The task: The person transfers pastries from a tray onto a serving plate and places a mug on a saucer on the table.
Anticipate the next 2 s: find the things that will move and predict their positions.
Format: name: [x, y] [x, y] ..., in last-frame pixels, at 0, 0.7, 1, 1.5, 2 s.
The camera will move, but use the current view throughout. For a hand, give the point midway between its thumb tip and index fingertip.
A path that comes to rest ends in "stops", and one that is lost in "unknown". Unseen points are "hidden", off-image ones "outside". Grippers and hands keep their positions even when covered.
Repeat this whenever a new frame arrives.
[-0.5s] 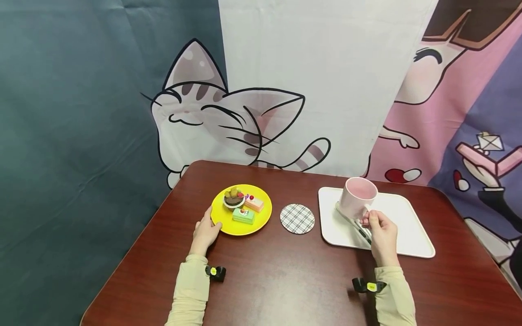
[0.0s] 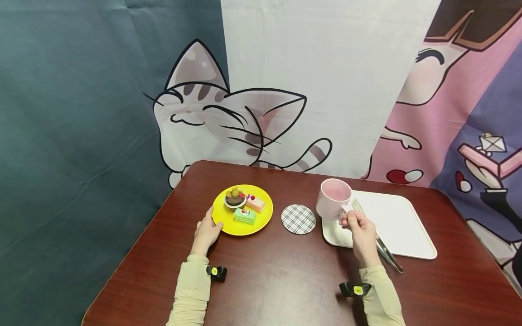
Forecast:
pink mug: [334, 200] [306, 209] stops
right hand: [347, 215] [317, 223] [313, 224] [309, 227] [310, 229]

